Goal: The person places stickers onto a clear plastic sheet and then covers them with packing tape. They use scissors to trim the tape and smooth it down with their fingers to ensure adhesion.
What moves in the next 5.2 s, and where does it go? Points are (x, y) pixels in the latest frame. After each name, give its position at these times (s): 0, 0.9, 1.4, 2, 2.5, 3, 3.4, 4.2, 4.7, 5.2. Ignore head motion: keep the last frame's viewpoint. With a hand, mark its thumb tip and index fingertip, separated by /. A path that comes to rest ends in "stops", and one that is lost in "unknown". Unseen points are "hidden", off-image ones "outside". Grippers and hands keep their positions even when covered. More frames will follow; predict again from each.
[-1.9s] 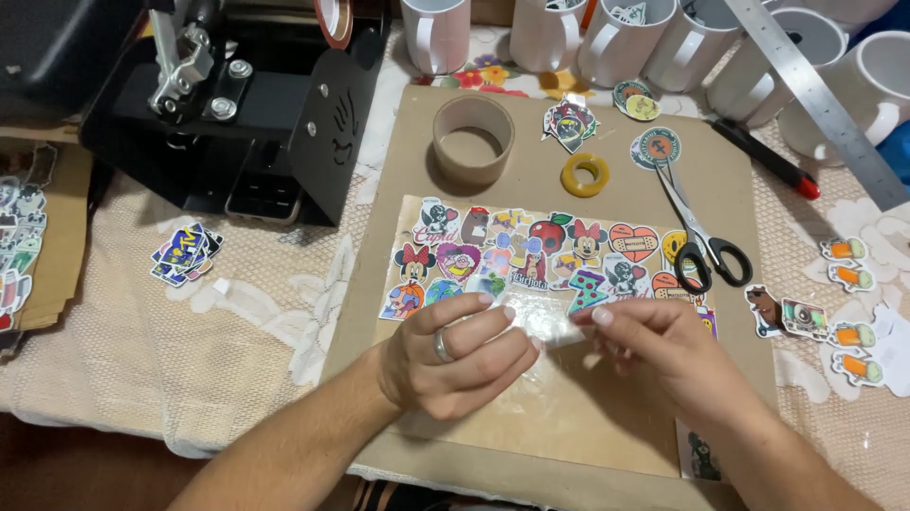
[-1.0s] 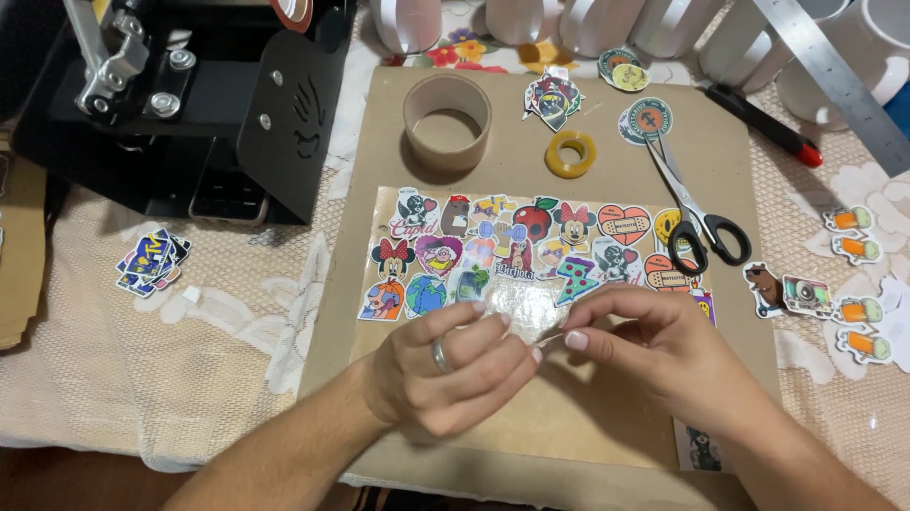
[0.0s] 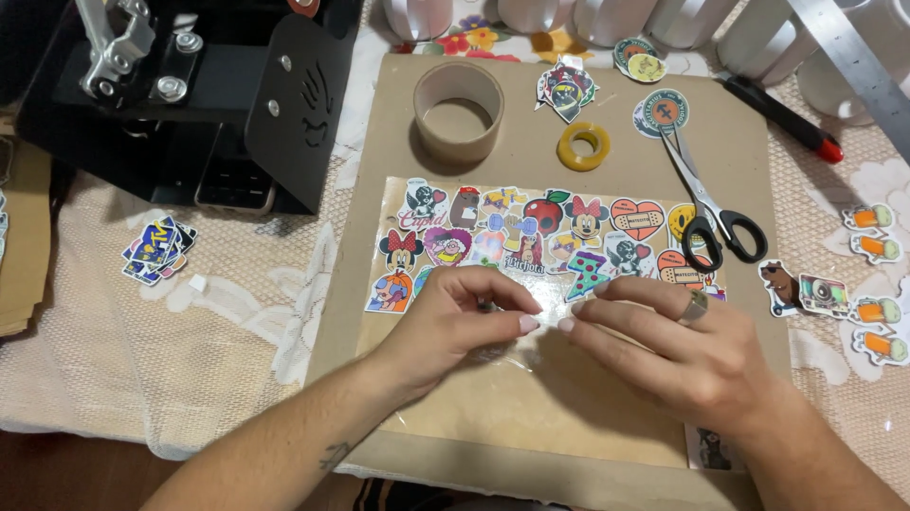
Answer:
black-handled scissors: (705, 203) (705, 203) (704, 199) (707, 203) (632, 352) (600, 366) (603, 358) (634, 404) (646, 422) (652, 386)
strip of clear tape: (546, 321) (558, 316) (538, 292) (533, 286) (555, 265) (571, 262) (570, 258) (556, 279) (519, 252) (522, 255)
left hand: (535, 322)/(536, 313) (553, 328)/(554, 310) (529, 297)/(533, 291) (525, 294)/(525, 285) (526, 275)/(527, 261) (559, 266)/(561, 256) (555, 262)/(554, 250) (556, 295)/(553, 174) (503, 248)/(494, 180) (510, 249)/(503, 205)
right hand: (599, 341)/(573, 326) (574, 326)/(563, 317) (701, 249)/(697, 222) (713, 244)/(724, 213) (571, 397)/(602, 362) (545, 401)/(572, 372) (550, 380)/(584, 380) (663, 499)/(617, 467) (683, 460)/(645, 409) (831, 316)/(823, 276)

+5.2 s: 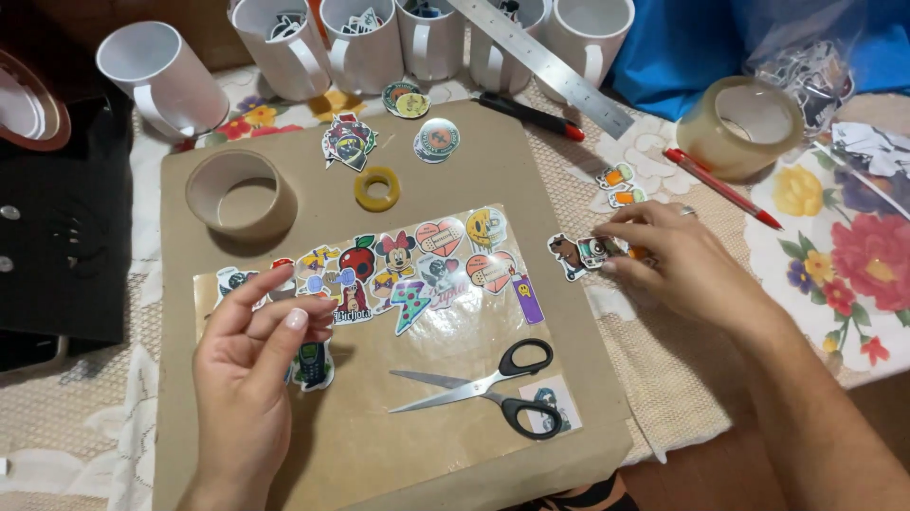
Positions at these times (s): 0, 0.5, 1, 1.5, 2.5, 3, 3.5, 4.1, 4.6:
camera sticker: (596, 251) (581, 322) (526, 477) (529, 509) (408, 452) (365, 338) (356, 344) (357, 343) hidden
strip of clear tape: (318, 312) hidden hidden hidden hidden hidden hidden hidden (355, 374)
left hand: (298, 313)/(288, 273) (347, 376)/(310, 320) (484, 485)/(450, 448) (473, 505)/(478, 476) (398, 458)/(291, 444) (292, 368)/(226, 309) (326, 378)/(315, 313) (332, 382)/(321, 315) (346, 375)/(355, 359)
right hand: (607, 265)/(594, 234) (610, 321)/(610, 323) (562, 449)/(534, 432) (554, 465)/(526, 458) (435, 459)/(440, 441) (378, 323)/(385, 313) (377, 328)/(378, 312) (400, 348)/(371, 339) (367, 390)/(370, 377)

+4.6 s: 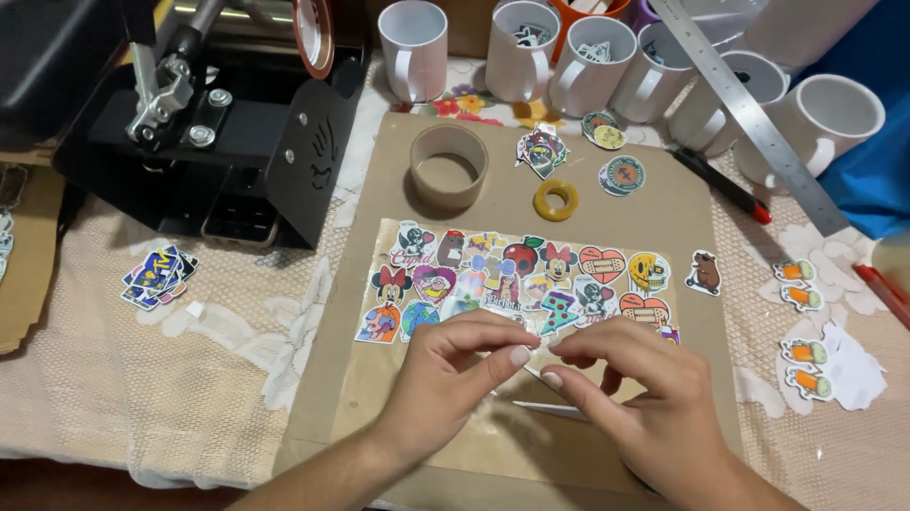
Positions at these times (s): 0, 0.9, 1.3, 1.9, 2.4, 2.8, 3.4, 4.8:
black-handled scissors: (562, 410) (562, 410) (604, 416) (687, 470) (674, 484) (683, 475) (676, 465) (616, 445)
strip of clear tape: (537, 355) (571, 359) (589, 372) (654, 387) (664, 397) (658, 400) (658, 382) (442, 338)
left hand: (528, 353)/(536, 342) (561, 366)/(561, 363) (581, 374)/(593, 363) (631, 392)/(635, 375) (651, 399)/(657, 392) (644, 398)/(647, 394) (645, 388)/(673, 326) (431, 340)/(414, 290)
right hand: (551, 373)/(554, 363) (636, 407)/(631, 345) (644, 457)/(607, 406) (669, 458)/(637, 487) outside/(638, 495) (611, 510)/(646, 477) (646, 452)/(670, 441) (697, 291)/(712, 254)

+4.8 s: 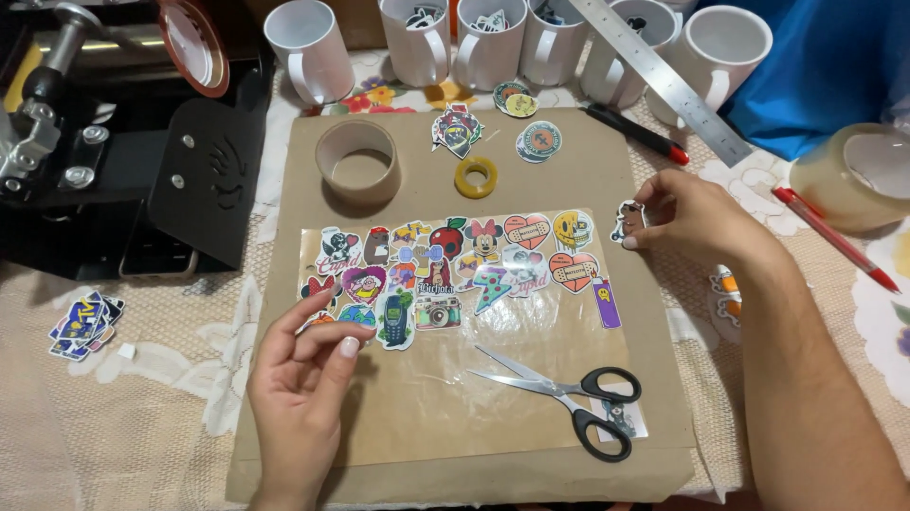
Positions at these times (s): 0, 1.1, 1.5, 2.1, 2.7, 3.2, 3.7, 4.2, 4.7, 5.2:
brown capybara sticker: (630, 221) (593, 407) (591, 410) (471, 426) (649, 228) (388, 347) (336, 379) (328, 382) (321, 384) (319, 377)
strip of clear tape: (364, 338) hidden hidden hidden hidden hidden hidden hidden hidden (437, 397)
left hand: (351, 343)/(328, 295) (553, 447)/(537, 432) (559, 441)/(560, 436) (477, 412)/(446, 396) (440, 408)/(330, 343) (324, 435)/(206, 382) (331, 429)/(229, 392) (335, 429)/(251, 393) (326, 428)/(272, 360) (417, 406)/(427, 391)
right hand: (630, 244)/(641, 206) (642, 410)/(605, 397) (608, 410)/(598, 392) (502, 437)/(509, 424) (688, 234)/(689, 218) (394, 333)/(390, 330) (324, 363)/(321, 324) (319, 363)/(310, 332) (378, 293)/(394, 264) (454, 416)/(450, 381)

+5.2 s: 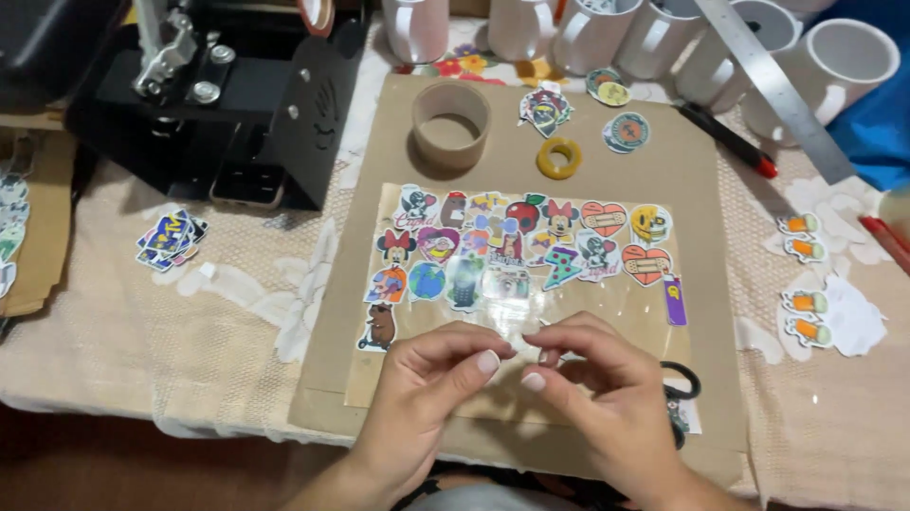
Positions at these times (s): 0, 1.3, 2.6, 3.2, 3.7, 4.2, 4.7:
orange twin drinks sticker: (806, 317) (864, 298) (626, 431) (627, 429) (602, 453) (462, 370) (415, 325)
strip of clear tape: (515, 355) (444, 337) (626, 403) (631, 409) hidden hidden hidden
left hand: (496, 359)/(506, 347) (435, 339)/(437, 319) (618, 401)/(622, 423) (627, 407)/(631, 417) (609, 437)/(609, 437) (440, 391)/(469, 412) (403, 364)/(391, 326)
right hand: (528, 375)/(526, 343) (846, 306)/outside (672, 424)/(673, 433) (656, 417)/(647, 429) (638, 458)/(621, 449) (494, 351)/(481, 348) (443, 308)/(446, 275)

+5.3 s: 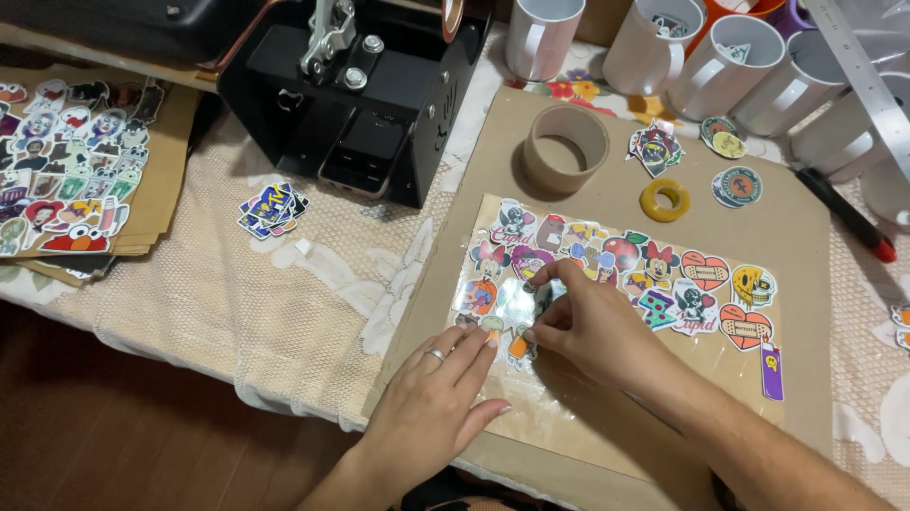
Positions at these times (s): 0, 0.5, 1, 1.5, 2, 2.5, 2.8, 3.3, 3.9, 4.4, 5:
brown packing tape roll: (564, 148) (564, 148) (564, 148) (560, 151) (708, 256) (727, 302) (726, 312) (750, 306) (696, 311) (674, 323) (656, 306)
orange twin drinks sticker: (508, 343) (510, 339) (516, 344) (522, 349) (531, 355) hidden hidden hidden hidden hidden hidden
left hand: (508, 405)/(493, 342) (529, 430)/(516, 342) (551, 433)/(524, 343) (562, 434)/(528, 342) (610, 218)/(628, 214) (633, 263)/(685, 225) (624, 278)/(694, 244) (678, 319)/(711, 300) (654, 317)/(684, 277) (600, 296)/(658, 268) (604, 285)/(621, 301)
right hand: (534, 335)/(537, 292) (533, 333)/(541, 324) (636, 289)/(642, 271) (554, 190)/(557, 187) (705, 314)/(710, 308) (706, 363)/(698, 345) (707, 366)/(692, 351) (699, 354)/(709, 351) (694, 373)/(687, 333) (615, 395)/(697, 338) (626, 371)/(725, 335)

